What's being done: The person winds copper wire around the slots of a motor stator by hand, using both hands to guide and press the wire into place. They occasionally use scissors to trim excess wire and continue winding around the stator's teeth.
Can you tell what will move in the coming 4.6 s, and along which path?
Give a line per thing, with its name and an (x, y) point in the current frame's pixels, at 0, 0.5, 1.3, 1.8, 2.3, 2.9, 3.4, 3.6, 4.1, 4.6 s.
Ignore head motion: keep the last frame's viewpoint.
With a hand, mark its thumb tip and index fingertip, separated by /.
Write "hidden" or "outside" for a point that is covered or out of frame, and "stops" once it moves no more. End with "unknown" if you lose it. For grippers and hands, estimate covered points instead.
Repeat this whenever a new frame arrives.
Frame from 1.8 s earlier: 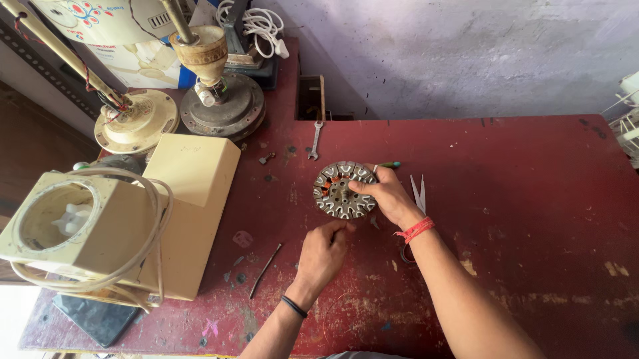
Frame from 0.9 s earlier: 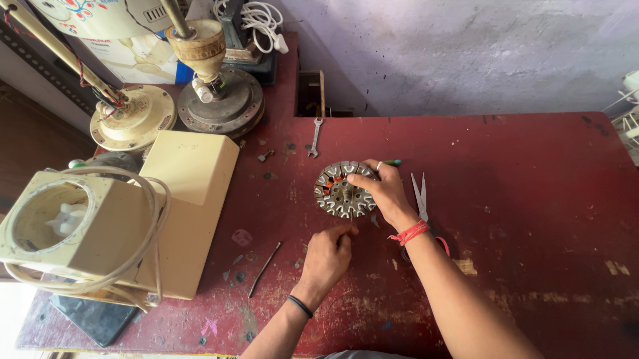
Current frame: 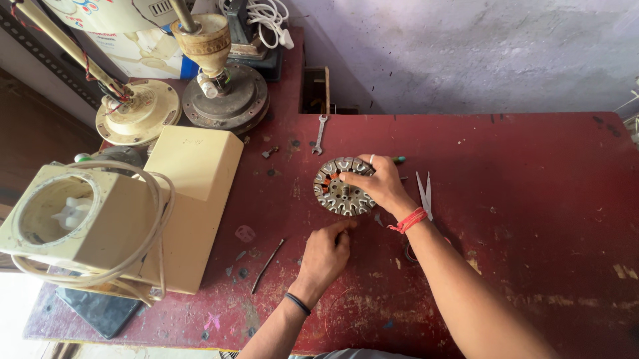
thin copper wire: hidden hidden hidden hidden (342, 242) (334, 306) (324, 321) hidden hidden hidden
left hand: (340, 236)/(350, 227) (350, 227)/(357, 233) (343, 229)/(351, 235) (344, 228)/(351, 235) (337, 239)/(349, 241) (331, 263)/(343, 268) (325, 279)/(324, 272) (299, 223)/(293, 206) (325, 202)/(359, 188) (347, 204)/(354, 191)
right hand: (341, 176)/(349, 170) (344, 183)/(349, 180) (349, 178)/(360, 162) (350, 177)/(360, 163) (355, 174)/(358, 167) (362, 177)/(358, 170) (362, 180)/(370, 162) (361, 184)/(371, 162) (370, 209)/(375, 196) (341, 232)/(338, 235)

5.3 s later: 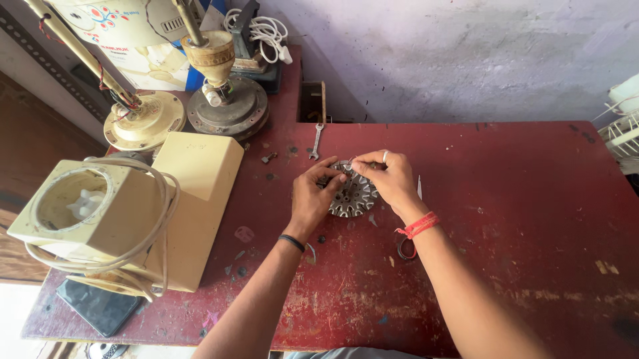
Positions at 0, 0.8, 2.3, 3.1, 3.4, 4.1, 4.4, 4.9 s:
left hand: (344, 178)/(342, 174) (348, 175)/(351, 156) (340, 173)/(342, 156) (341, 175)/(347, 157) (341, 169)/(344, 157) (338, 167)/(343, 163) (338, 169)/(343, 161) (336, 171)/(336, 159)
right hand: (355, 166)/(356, 162) (357, 158)/(357, 153) (351, 174)/(341, 156) (349, 181)/(349, 154) (347, 179)/(348, 159) (350, 175)/(352, 166) (357, 176)/(362, 161) (351, 201)/(349, 212)

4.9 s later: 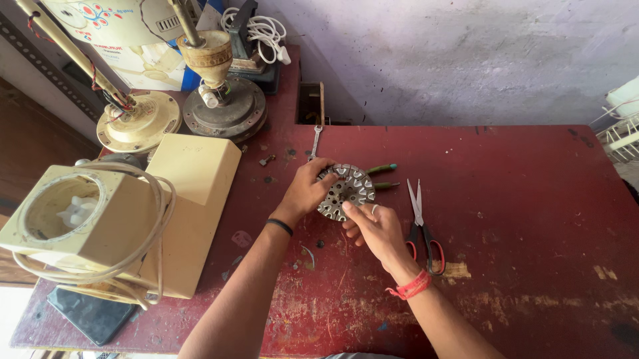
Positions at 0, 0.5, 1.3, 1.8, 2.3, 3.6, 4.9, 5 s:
thin copper wire: hidden (354, 251) (365, 252) (371, 252) (352, 275) (352, 283) (345, 289) (345, 288)
left hand: (334, 175)/(335, 163) (333, 174)/(342, 166) (334, 171)/(342, 165) (333, 179)/(327, 177) (333, 176)/(329, 177) (342, 186)/(344, 192) (345, 185)/(351, 189) (346, 188)/(353, 193)
right hand: (350, 206)/(347, 217) (348, 197)/(347, 200) (355, 191)/(357, 196) (361, 200)/(364, 207) (352, 191)/(354, 179) (351, 205)/(348, 206) (343, 180)/(343, 161) (344, 182)/(343, 162)

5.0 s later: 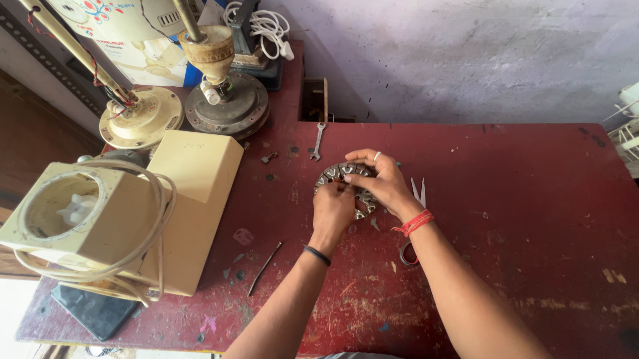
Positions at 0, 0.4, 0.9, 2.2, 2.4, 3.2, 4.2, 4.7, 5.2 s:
round slotted metal motor stator: (346, 189) (349, 191) (350, 191) (349, 190) (350, 191) (348, 190) (347, 190) (350, 190) (348, 176)
thin copper wire: (346, 287) hidden hidden hidden hidden hidden hidden (335, 235) (335, 235)
left hand: (349, 186)/(356, 191) (357, 187)/(363, 196) (362, 192)/(364, 198) (354, 220)/(367, 224) (357, 221)/(369, 225) (353, 225)/(365, 222) (355, 214)/(363, 224) (352, 177)/(352, 161) (344, 162)/(347, 152)
right hand: (348, 180)/(347, 160) (354, 180)/(353, 158) (355, 183)/(352, 171) (355, 183)/(351, 173) (356, 181)/(352, 174) (353, 180)/(352, 174) (352, 180)/(353, 175) (351, 177)/(353, 173) (358, 160)/(352, 158)

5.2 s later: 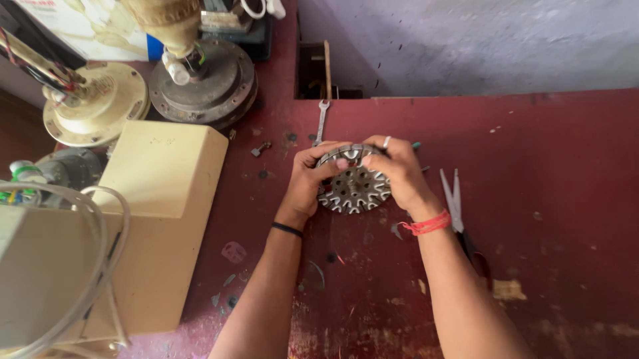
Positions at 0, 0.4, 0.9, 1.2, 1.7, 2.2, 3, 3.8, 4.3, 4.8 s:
thin copper wire: (340, 259) (340, 259) (340, 259) (338, 265) (337, 268) (359, 267) (365, 264) (359, 262) (332, 269) (350, 276)
left hand: (346, 163)/(351, 149) (346, 165)/(349, 154) (341, 166)/(338, 162) (336, 167)/(337, 160) (335, 163)/(338, 162) (339, 165)/(339, 165) (348, 160)/(348, 150) (356, 174)/(348, 155) (348, 176)/(352, 152) (337, 170)/(358, 169)
right hand: (365, 159)/(357, 156) (365, 160)/(357, 151) (351, 166)/(348, 161) (343, 168)/(350, 157) (337, 179)/(363, 170) (354, 188)/(364, 186) (354, 194)/(360, 193) (347, 212)/(358, 207) (325, 205)/(359, 214) (351, 212)/(356, 211)

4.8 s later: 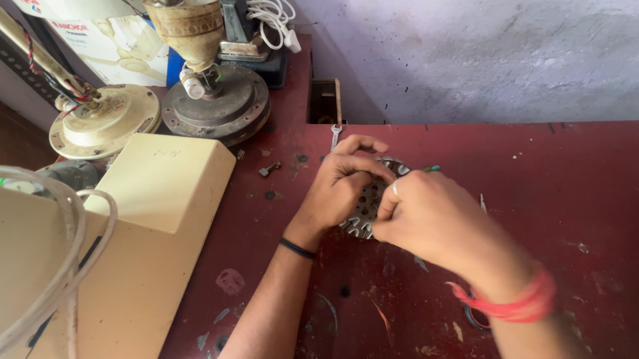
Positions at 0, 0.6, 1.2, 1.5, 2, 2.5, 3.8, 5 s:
thin copper wire: (382, 314) (401, 295) (403, 261) (407, 281) (406, 279) (402, 270) (388, 264) (417, 269)
left hand: (365, 179)/(392, 178) (368, 180)/(396, 176) (373, 178)/(376, 165) (372, 180)/(394, 165) (371, 178)/(384, 160) (394, 184)/(386, 157) (377, 169)/(382, 159) (370, 178)/(382, 180)
right hand: (382, 229)/(388, 229) (382, 214)/(391, 212) (399, 164)/(395, 167) (399, 157)/(398, 158) (392, 176)/(394, 177) (405, 217)/(404, 219) (384, 169)/(390, 159) (408, 184)/(405, 182)

